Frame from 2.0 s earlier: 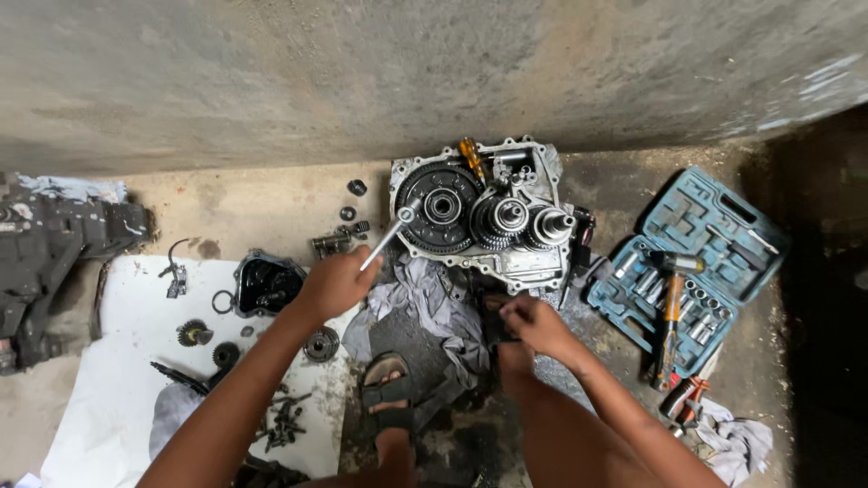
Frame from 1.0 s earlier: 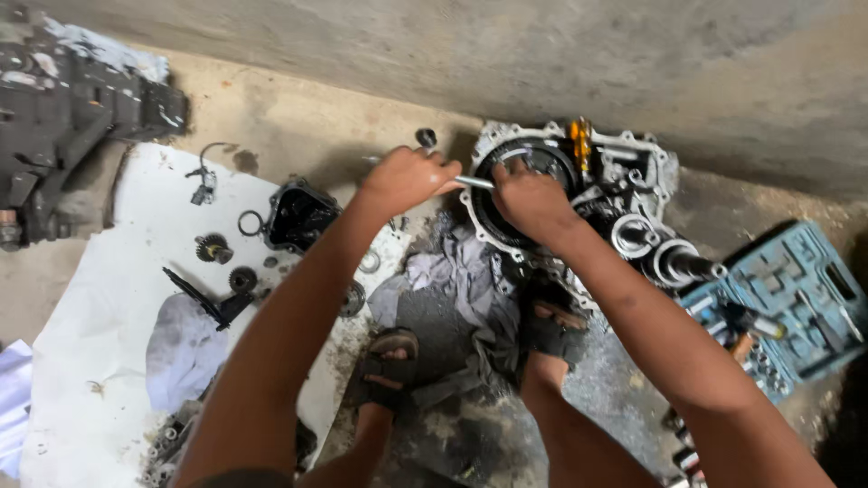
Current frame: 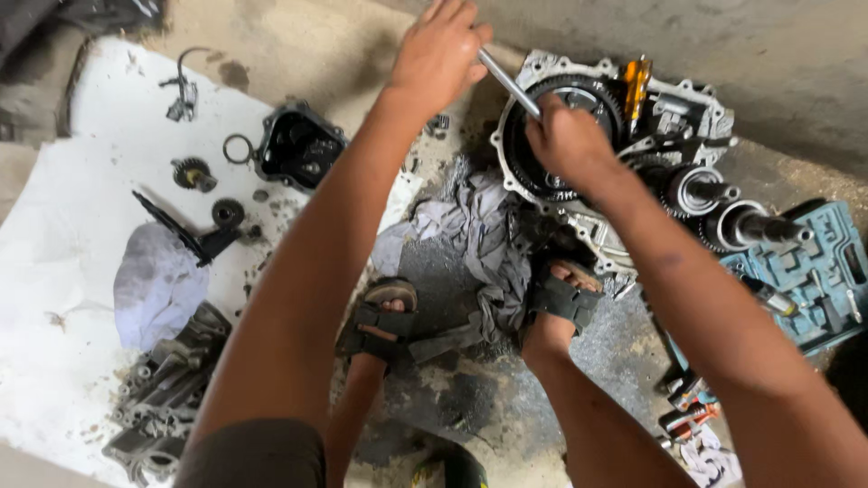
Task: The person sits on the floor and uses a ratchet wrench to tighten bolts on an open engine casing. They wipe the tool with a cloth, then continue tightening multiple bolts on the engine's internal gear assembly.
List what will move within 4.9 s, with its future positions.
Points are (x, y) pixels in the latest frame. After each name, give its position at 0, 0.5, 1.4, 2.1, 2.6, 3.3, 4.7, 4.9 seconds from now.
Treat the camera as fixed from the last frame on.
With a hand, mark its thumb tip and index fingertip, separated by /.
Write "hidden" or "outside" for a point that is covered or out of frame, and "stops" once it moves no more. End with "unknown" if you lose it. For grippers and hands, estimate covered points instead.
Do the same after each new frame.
steel L-shaped socket wrench: (499, 76) (471, 96) (493, 75) (464, 121) (450, 135) (466, 109) (483, 73) (472, 86)
left hand: (489, 65)/(489, 29) (474, 81)/(423, 88) (502, 71)/(448, 29) (456, 128)/(405, 114) (463, 150)/(403, 140) (493, 123)/(440, 95) (502, 49)/(470, 21) (480, 70)/(445, 53)
right hand: (532, 125)/(546, 116) (520, 119)/(528, 109) (531, 115)/(538, 116) (506, 129)/(515, 126) (487, 122)/(508, 141) (501, 88)/(529, 109) (524, 116)/(534, 120) (523, 109)/(535, 117)

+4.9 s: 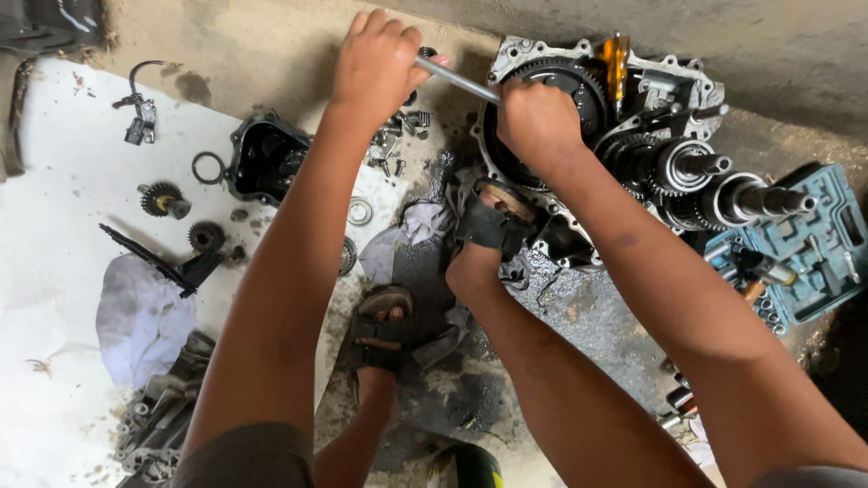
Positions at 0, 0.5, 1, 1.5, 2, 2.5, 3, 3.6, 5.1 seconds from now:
steel L-shaped socket wrench: (448, 76) (442, 104) (439, 117) (438, 127) (444, 136) (444, 125) (447, 112) (444, 135) (437, 80)
left hand: (454, 58)/(415, 43) (458, 121)/(397, 103) (451, 130)/(383, 124) (457, 141)/(387, 135) (462, 147)/(391, 146) (466, 136)/(396, 128) (469, 123)/(404, 111) (462, 149)/(390, 151) (411, 150)/(388, 80)
right hand: (504, 95)/(517, 102) (487, 87)/(515, 107) (482, 100)/(509, 113) (488, 108)/(513, 124) (491, 114)/(518, 130) (494, 102)/(520, 122) (491, 82)/(518, 102) (498, 107)/(520, 130) (501, 82)/(506, 82)

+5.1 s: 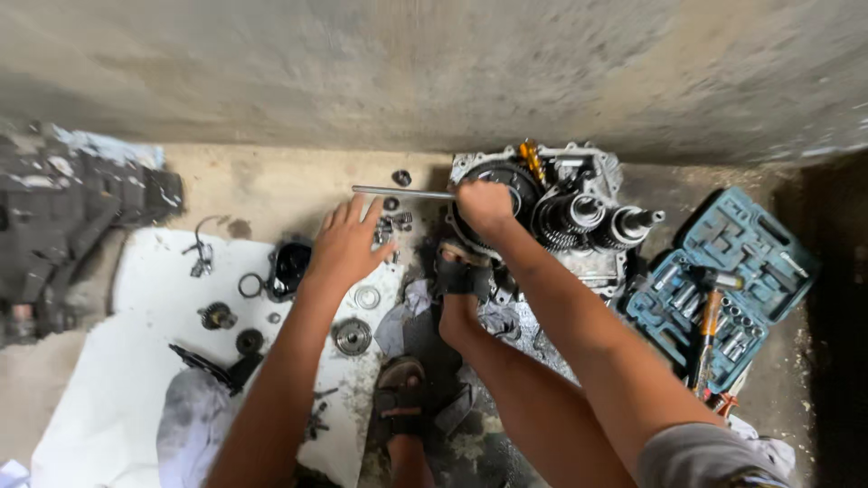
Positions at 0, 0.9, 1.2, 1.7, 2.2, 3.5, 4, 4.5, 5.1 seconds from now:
steel L-shaped socket wrench: (411, 194) (683, 358) (662, 365) (629, 375) (652, 376) stops
left hand: (399, 242)/(376, 200) (455, 453)/(432, 406) (485, 425)/(455, 386) (512, 356)/(487, 323) (538, 348)/(513, 307) (512, 417)/(485, 374) (558, 384)/(522, 354) (537, 290)/(510, 265) (499, 260)/(474, 238)
right hand: (457, 186)/(461, 186) (667, 393)/(677, 416) (582, 429)/(591, 445) (631, 404)/(645, 408) (864, 328)/(846, 311) (710, 360)/(720, 326) (656, 297)/(668, 288) (622, 285)/(634, 274) (596, 246)/(608, 249)

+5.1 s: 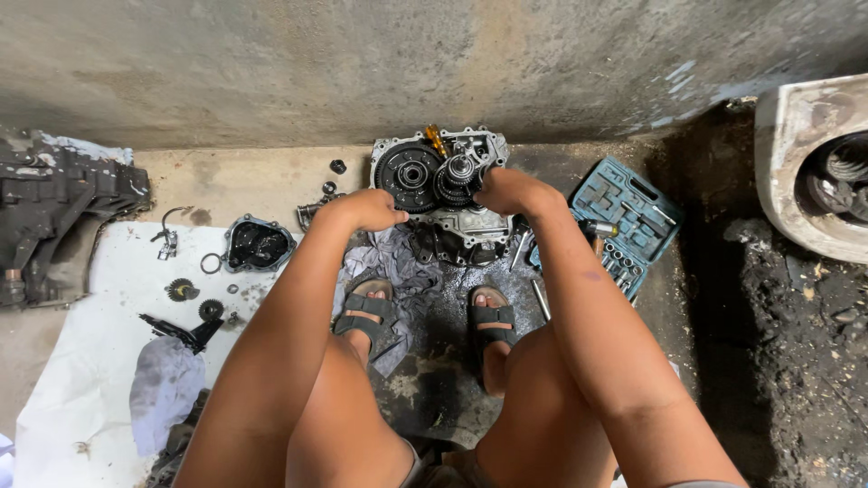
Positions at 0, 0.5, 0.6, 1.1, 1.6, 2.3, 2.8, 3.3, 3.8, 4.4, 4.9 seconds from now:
left hand: (406, 218)/(391, 207) (396, 222)/(380, 220) (392, 222)/(376, 222) (393, 219)/(378, 212) (396, 220)/(382, 215) (386, 217)/(360, 225) (387, 217)/(362, 223) (390, 217)/(364, 224) (393, 218)/(373, 221) stops

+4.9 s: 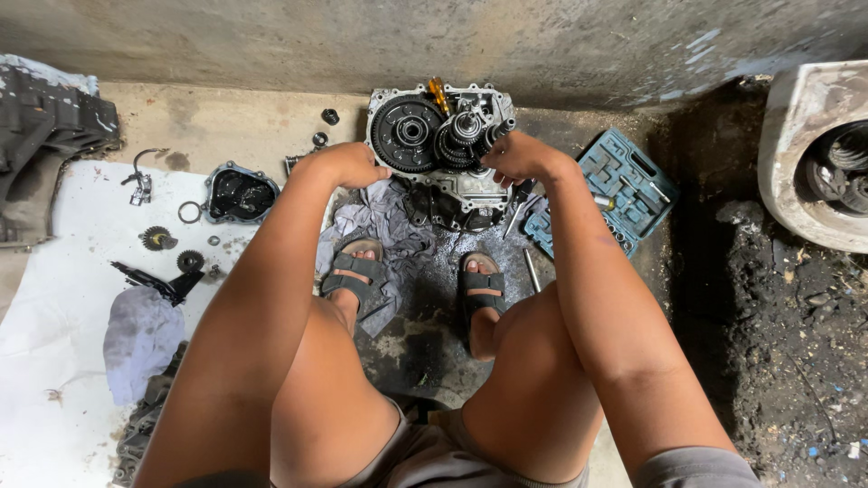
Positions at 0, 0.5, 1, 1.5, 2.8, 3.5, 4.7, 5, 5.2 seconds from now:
right hand: (483, 163)/(489, 167) (484, 162)/(491, 168) (485, 163)/(491, 168) (484, 162)/(493, 169) (517, 165)/(519, 172) (504, 131)/(511, 113) (504, 123)/(509, 116) stops

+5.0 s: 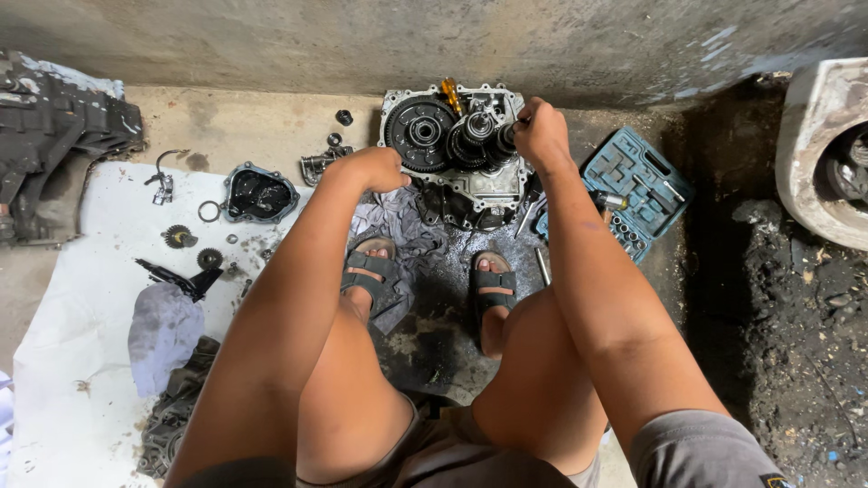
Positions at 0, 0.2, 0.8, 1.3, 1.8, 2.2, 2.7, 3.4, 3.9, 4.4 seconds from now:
steel L-shaped socket wrench: (542, 267) (542, 267) (542, 267) (542, 267) (542, 267) (542, 267) (542, 267) (542, 267) (567, 290) (558, 289)
left hand: (411, 183)/(397, 178) (409, 184)/(396, 178) (408, 187)/(397, 180) (408, 187)/(395, 182) (412, 184)/(399, 177) (400, 183)/(390, 177) (400, 181)/(389, 173) (391, 186)/(383, 172) (372, 207)/(359, 186) (389, 222)/(377, 206)
right hand: (517, 121)/(522, 114) (516, 119)/(521, 113) (515, 120)/(521, 113) (514, 120)/(519, 113) (516, 123)/(521, 116) (514, 113)/(535, 118) (542, 98)/(557, 115) (579, 277)/(579, 285) (547, 314)/(583, 333) (552, 312)/(563, 327)

